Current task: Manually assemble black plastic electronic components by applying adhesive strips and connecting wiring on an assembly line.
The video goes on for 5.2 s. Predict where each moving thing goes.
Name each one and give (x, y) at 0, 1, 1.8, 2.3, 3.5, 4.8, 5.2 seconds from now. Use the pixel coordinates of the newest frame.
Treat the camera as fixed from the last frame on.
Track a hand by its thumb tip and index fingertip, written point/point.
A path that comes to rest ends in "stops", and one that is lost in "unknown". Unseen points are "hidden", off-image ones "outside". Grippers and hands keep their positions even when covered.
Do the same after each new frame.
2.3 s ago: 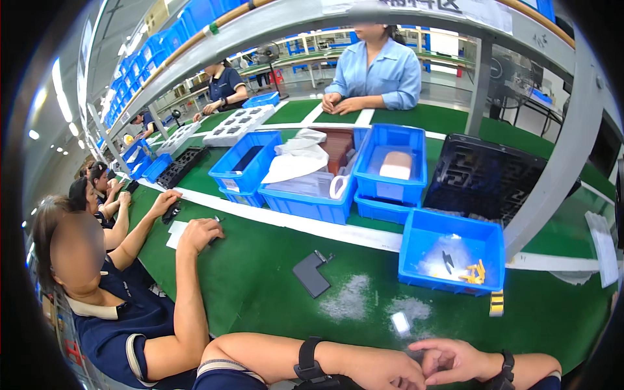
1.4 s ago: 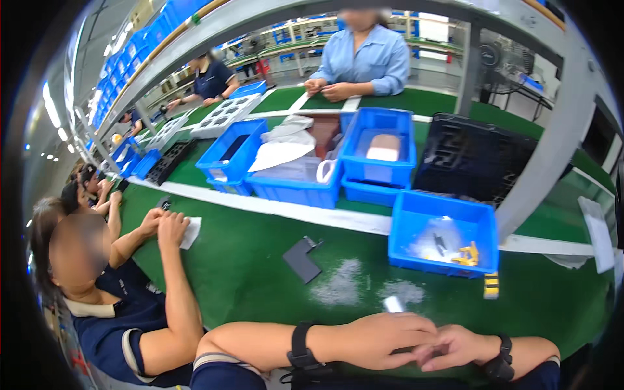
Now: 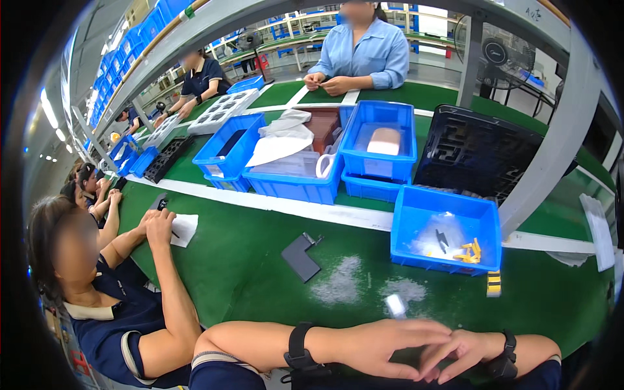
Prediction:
left hand: (413, 372)/(450, 332) (411, 364)/(443, 340) (397, 274)/(404, 225) (402, 293)/(419, 247) (410, 289)/(420, 235) (411, 300)/(424, 250) (407, 300)/(419, 252)
right hand: (441, 382)/(420, 376) (431, 383)/(418, 379) (432, 380)/(415, 376) (429, 380)/(416, 375) (504, 312)/(479, 260) (438, 371)/(419, 359) (432, 371)/(412, 359)

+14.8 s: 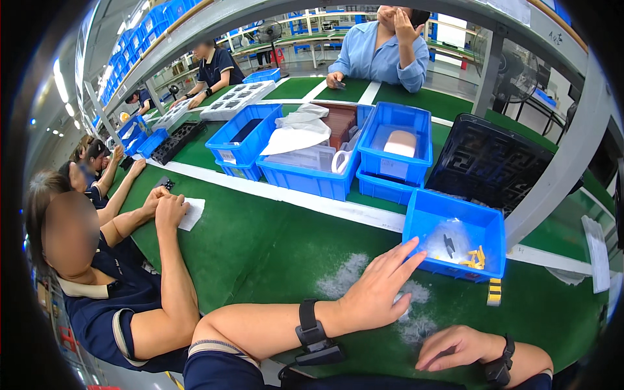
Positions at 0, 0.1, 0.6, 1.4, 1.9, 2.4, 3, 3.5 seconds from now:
left hand: (405, 295)/(425, 251) (405, 294)/(425, 251) (407, 294)/(426, 251) (404, 293)/(425, 252) (402, 296)/(421, 254) (406, 293)/(426, 250) (401, 288)/(419, 248) outside

